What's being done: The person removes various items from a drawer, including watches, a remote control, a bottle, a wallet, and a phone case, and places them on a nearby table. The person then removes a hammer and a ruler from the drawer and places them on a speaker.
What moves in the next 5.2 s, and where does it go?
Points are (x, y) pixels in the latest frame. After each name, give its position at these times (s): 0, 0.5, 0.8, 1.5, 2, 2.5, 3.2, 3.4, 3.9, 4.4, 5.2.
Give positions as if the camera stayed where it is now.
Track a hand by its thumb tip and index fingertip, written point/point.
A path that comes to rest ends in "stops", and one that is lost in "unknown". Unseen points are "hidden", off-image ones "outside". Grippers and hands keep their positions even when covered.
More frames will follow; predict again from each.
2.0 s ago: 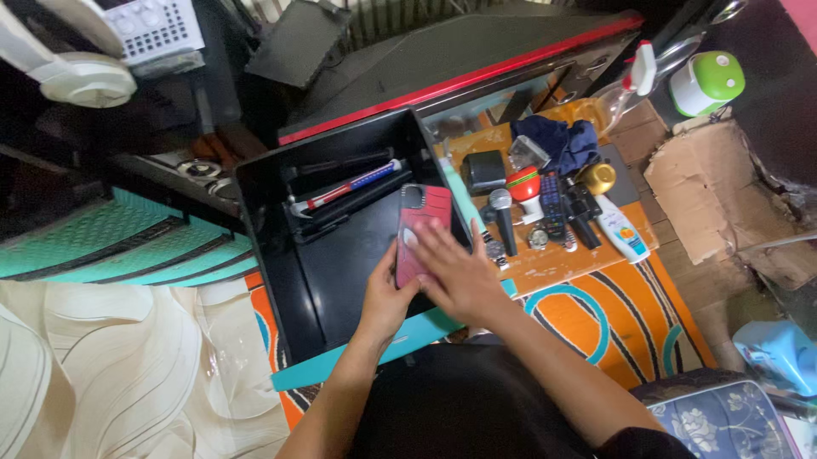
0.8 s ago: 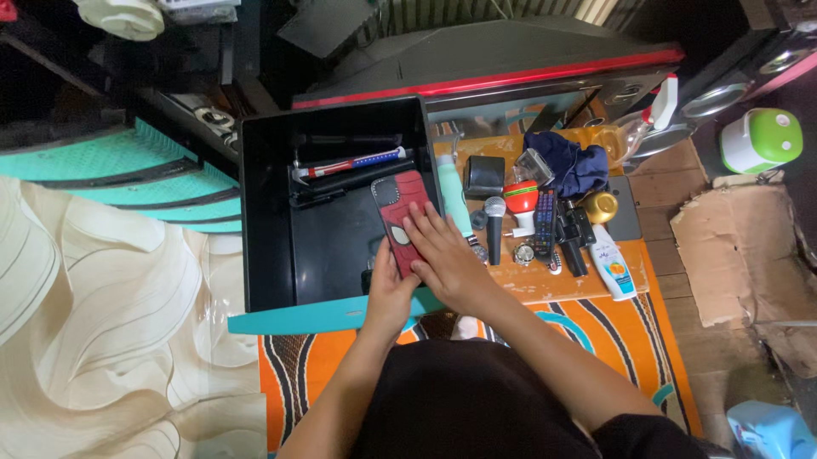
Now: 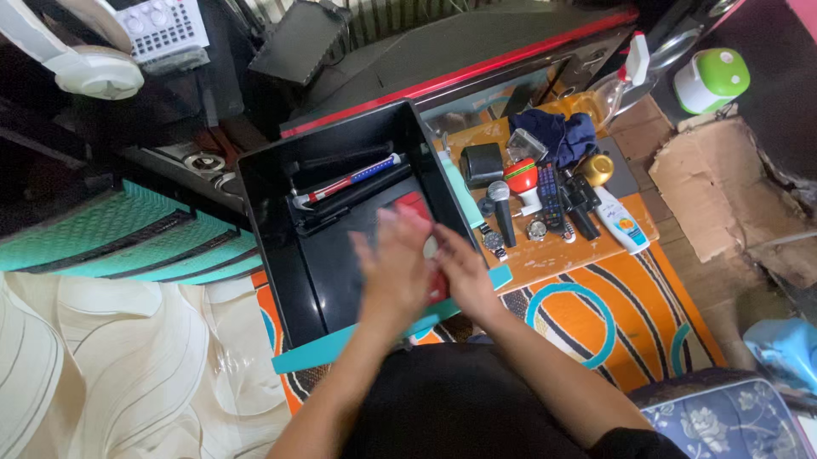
red Spider-Man phone case: (421, 242) (425, 235) (427, 250) (459, 256) (456, 242) (439, 234) (504, 247) (551, 220) (655, 147) (623, 156) (626, 165)
left hand: (426, 260)/(416, 217) (431, 263)/(423, 219) (414, 243)/(384, 203) (447, 251)/(418, 212) (440, 245)/(410, 209) (477, 268)/(475, 226) (500, 230)/(492, 189) (520, 216)/(499, 177) (514, 182)/(482, 154) (506, 183)/(475, 156) (434, 194)/(398, 171)
right hand: (436, 257)/(433, 228) (444, 248)/(441, 224) (448, 250)/(441, 226) (459, 243)/(451, 200) (461, 249)/(468, 198) (474, 250)/(470, 222) (525, 256)/(526, 221) (572, 236)/(579, 202) (673, 158)/(673, 133) (636, 161)/(632, 142) (612, 141)/(630, 113)

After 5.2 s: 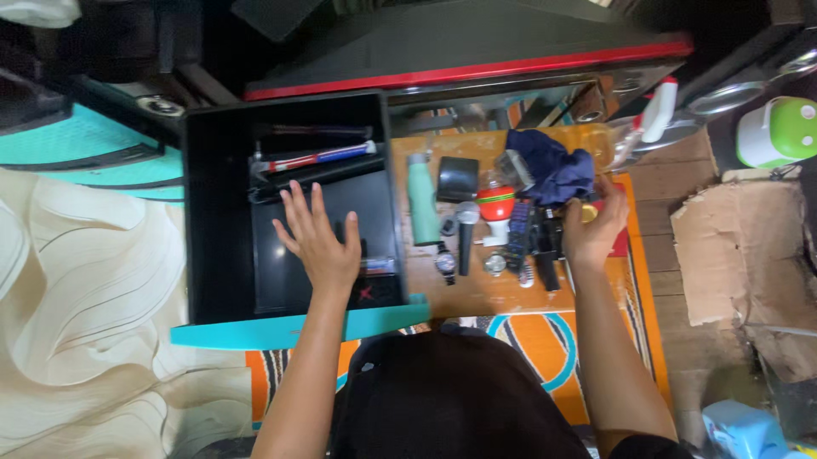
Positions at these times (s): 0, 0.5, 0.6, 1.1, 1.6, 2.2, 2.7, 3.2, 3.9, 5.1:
black patterned phone case with red X: (370, 293) (370, 293) (334, 291) (335, 268) (275, 213) (338, 232) (364, 224) (371, 234) (318, 242) (306, 277)
left hand: (352, 215)/(315, 183) (211, 226)/(167, 193) (205, 229)/(163, 195) (204, 234)/(170, 198) (242, 236)/(249, 210) (305, 254)/(314, 223) (370, 276)/(361, 231) (397, 292)/(388, 245) (257, 257)/(251, 232) (246, 271)/(242, 237)
right hand: (575, 201)/(601, 177) (330, 279)/(326, 244) (330, 299)/(321, 265) (316, 258)/(320, 252) (240, 277)/(230, 233) (295, 268)/(294, 216) (378, 251)/(380, 219) (399, 251)/(384, 224) (266, 309)/(260, 256) (288, 296)/(307, 265)

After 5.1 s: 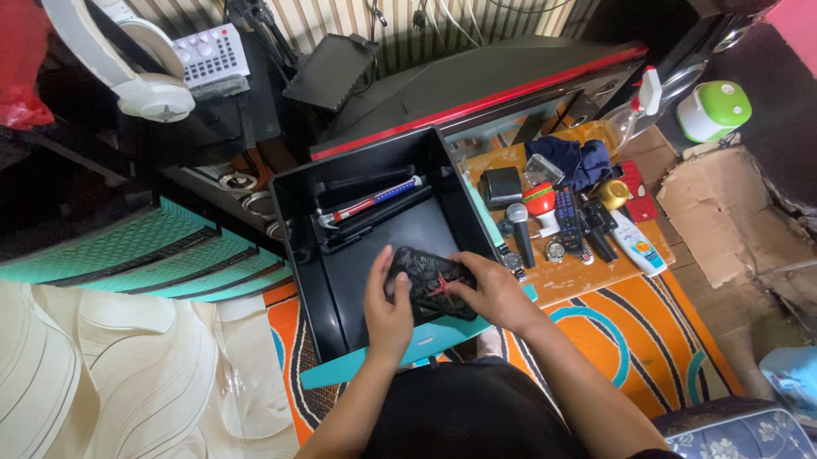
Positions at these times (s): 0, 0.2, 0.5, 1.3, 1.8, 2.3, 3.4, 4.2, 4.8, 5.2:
black patterned phone case with red X: (431, 282) (434, 250) (430, 254) (466, 275) (449, 270) (446, 269) (484, 237) (478, 235) (480, 236) (518, 243)
left hand: (402, 275)/(389, 248) (461, 284)/(437, 242) (426, 245)/(401, 222) (464, 260)/(445, 259) (419, 252)/(422, 255) (426, 248)/(428, 249) (484, 235)/(445, 204) (481, 246)/(432, 226) (469, 248)/(460, 225) (513, 272)/(532, 239)
right hand: (445, 287)/(449, 258) (454, 275)/(455, 250) (453, 295)/(444, 260) (483, 258)/(466, 243) (456, 257)/(458, 210) (440, 288)/(434, 237) (517, 228)/(504, 225) (507, 259)/(491, 214) (486, 277)/(488, 226) (524, 272)/(523, 256)

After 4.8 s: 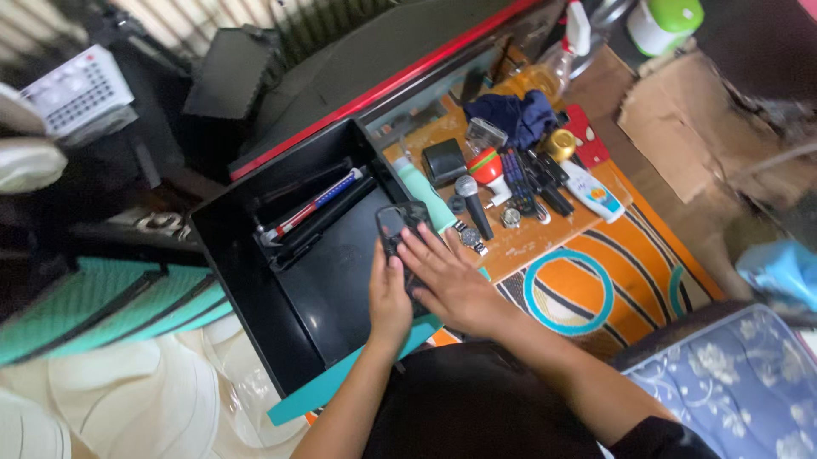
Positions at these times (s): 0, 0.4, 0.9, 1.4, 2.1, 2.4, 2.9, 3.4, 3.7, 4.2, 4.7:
black patterned phone case with red X: (408, 242) (446, 245) (513, 244) (605, 126) (574, 139) (571, 142) (577, 139) stops
clear plastic box with red label: (397, 292) (397, 292) (397, 292) (397, 292) (397, 292) (397, 292) (397, 292) (397, 292) (397, 292) (386, 301) (365, 298)
left hand: (397, 259)/(387, 233) (446, 277)/(457, 242) (515, 236)/(502, 193) (465, 190)/(426, 167) (466, 189)/(429, 167) (466, 190)/(429, 168) (464, 189)/(428, 169) (396, 223)/(356, 210) (316, 266)/(272, 251) (282, 306)/(240, 284) (314, 305)/(270, 273)
right hand: (417, 290)/(408, 238) (458, 274)/(457, 255) (542, 253)/(529, 234) (623, 140)/(628, 105) (580, 151)/(581, 134) (575, 153)/(586, 127) (578, 151)/(603, 117) (531, 167)/(546, 120) (431, 253)/(423, 209) (405, 321)/(383, 280) (375, 295)/(358, 279)

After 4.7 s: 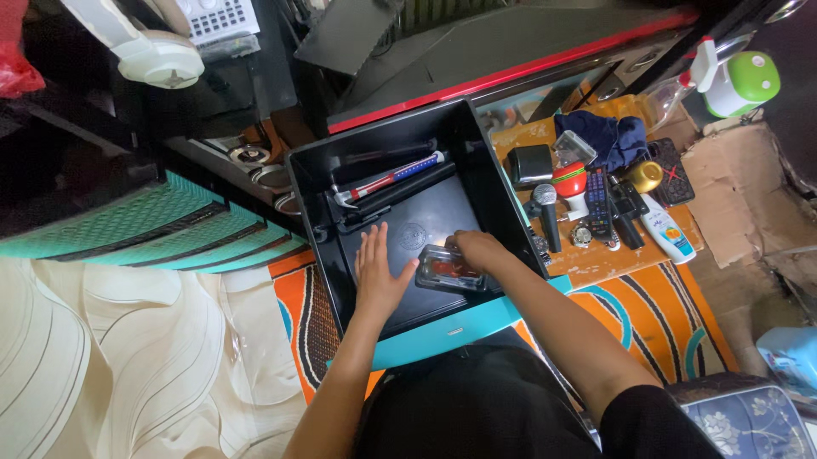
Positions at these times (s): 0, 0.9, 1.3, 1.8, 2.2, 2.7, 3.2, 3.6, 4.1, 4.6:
clear plastic box with red label: (452, 269) (424, 234) (476, 216) (558, 216) (610, 241) (583, 214) (561, 250) (555, 227) (561, 243) (577, 223)
left hand: (415, 262)/(381, 222) (399, 233)/(400, 225) (443, 227)/(444, 221) (511, 207)/(517, 205) (603, 258)/(575, 210) (594, 241)/(551, 207) (556, 225)/(537, 186) (573, 254)/(581, 217) (540, 229)/(497, 188) (573, 240)/(541, 209)
right hand: (463, 268)/(447, 250) (430, 281)/(422, 232) (466, 276)/(465, 225) (585, 226)/(591, 169) (658, 225)/(608, 178) (597, 247)/(594, 183) (582, 278)/(557, 211) (575, 251)/(563, 207) (593, 252)/(574, 213) (586, 249)/(583, 202)

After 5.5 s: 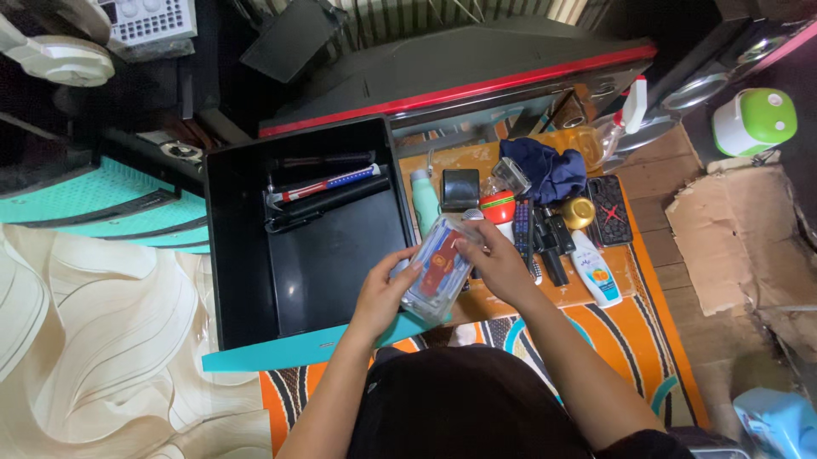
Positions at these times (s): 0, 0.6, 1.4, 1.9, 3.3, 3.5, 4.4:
clear plastic box with red label: (442, 266) (413, 259) (457, 291) (494, 285) (489, 126) (470, 137) (459, 140)
left hand: (418, 269)/(420, 253) (380, 248)/(391, 249) (446, 325)/(454, 275) (469, 312)/(468, 246) (430, 177)/(396, 147) stops
right hand: (459, 244)/(459, 230) (402, 293)/(422, 237) (452, 322)/(473, 262) (495, 317)/(523, 258) (501, 152)/(507, 102) (485, 158)/(484, 110) (477, 156)/(479, 108)

